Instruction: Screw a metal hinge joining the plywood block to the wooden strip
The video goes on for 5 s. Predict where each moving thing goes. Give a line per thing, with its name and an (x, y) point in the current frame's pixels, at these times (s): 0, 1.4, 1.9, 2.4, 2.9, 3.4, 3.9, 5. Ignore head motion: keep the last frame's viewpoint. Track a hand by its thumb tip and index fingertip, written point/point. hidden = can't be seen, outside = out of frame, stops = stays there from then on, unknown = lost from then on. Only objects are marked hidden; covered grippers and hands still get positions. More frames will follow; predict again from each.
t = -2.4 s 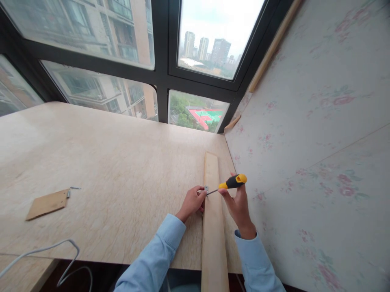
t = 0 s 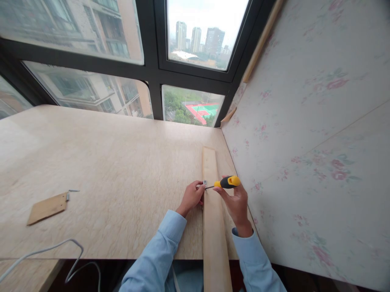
yellow and black screwdriver: (226, 182) (225, 178) (223, 178) (225, 178) (222, 174) (223, 175) (224, 174) (227, 176)
right hand: (216, 187)/(221, 180) (221, 183)/(221, 173) (220, 185)/(224, 166) (215, 182)/(224, 164) (212, 179)/(220, 169) (217, 180)/(220, 172) (220, 180)/(222, 165) (219, 180)/(226, 163)

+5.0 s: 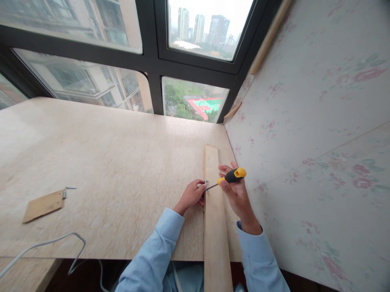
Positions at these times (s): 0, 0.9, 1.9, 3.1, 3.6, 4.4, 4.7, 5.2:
yellow and black screwdriver: (230, 177) (234, 176) (230, 172) (230, 173) (231, 172) (248, 169) (232, 180) (231, 182)
right hand: (223, 182)/(230, 163) (226, 179)/(228, 167) (221, 174)/(227, 163) (222, 176)/(232, 158) (220, 176)/(228, 160) (238, 166)/(241, 172) (229, 178)/(234, 185) (229, 182)/(233, 186)

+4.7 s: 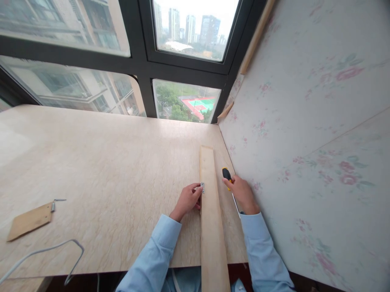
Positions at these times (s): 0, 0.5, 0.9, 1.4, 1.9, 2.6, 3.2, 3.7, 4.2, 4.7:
small plywood block: (30, 221) (30, 221) (30, 221) (30, 221) (30, 221) (33, 224) (99, 200) (172, 188) (189, 179) (190, 183)
left hand: (202, 187)/(204, 186) (204, 187)/(203, 185) (206, 184)/(203, 181) (203, 191)/(201, 187) (132, 191)/(134, 186) (35, 235)/(35, 209) (106, 211)/(105, 191) (175, 198)/(174, 180) (192, 186)/(190, 173) (193, 191)/(192, 176)
right hand: (224, 179)/(229, 185) (224, 183)/(229, 186) (226, 191)/(228, 184) (230, 204)/(230, 192) (210, 201)/(210, 195) (198, 203)/(199, 198) (202, 197)/(201, 189) (206, 191)/(203, 178) (207, 188)/(203, 182) (207, 188)/(203, 182)

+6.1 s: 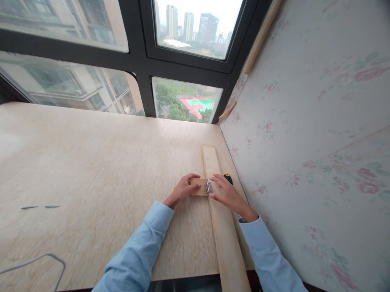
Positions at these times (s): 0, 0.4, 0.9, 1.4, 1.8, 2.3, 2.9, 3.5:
right hand: (212, 194)/(208, 179) (213, 199)/(210, 184) (211, 194)/(209, 183) (212, 194)/(207, 189) (212, 195)/(207, 189) (212, 195)/(207, 189) (212, 195)/(206, 189) (214, 195)/(209, 187)

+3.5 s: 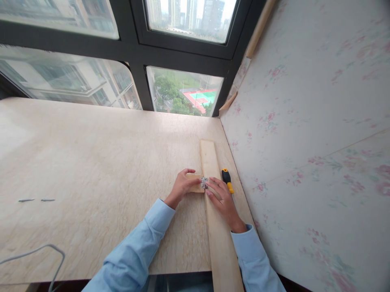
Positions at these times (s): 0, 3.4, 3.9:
small plywood block: (196, 184) (187, 191) (192, 184)
metal hinge: (205, 182) (192, 190) (201, 183)
metal screw: (48, 200) (180, 171) (205, 177)
right hand: (209, 191)/(205, 183) (177, 174)/(179, 174) (206, 176)/(206, 177)

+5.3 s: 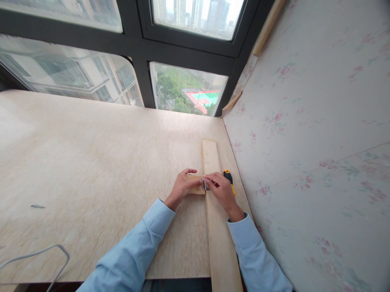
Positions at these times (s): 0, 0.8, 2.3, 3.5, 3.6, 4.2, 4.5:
yellow and black screwdriver: (229, 179) (229, 179) (248, 166) (235, 160) (235, 161) (231, 163) (231, 165)
right hand: (206, 179)/(202, 179) (226, 172)/(224, 167) (245, 170)/(251, 156) (235, 163)/(236, 152) (233, 164)/(236, 152) (225, 169)/(232, 160) (222, 171)/(234, 164)

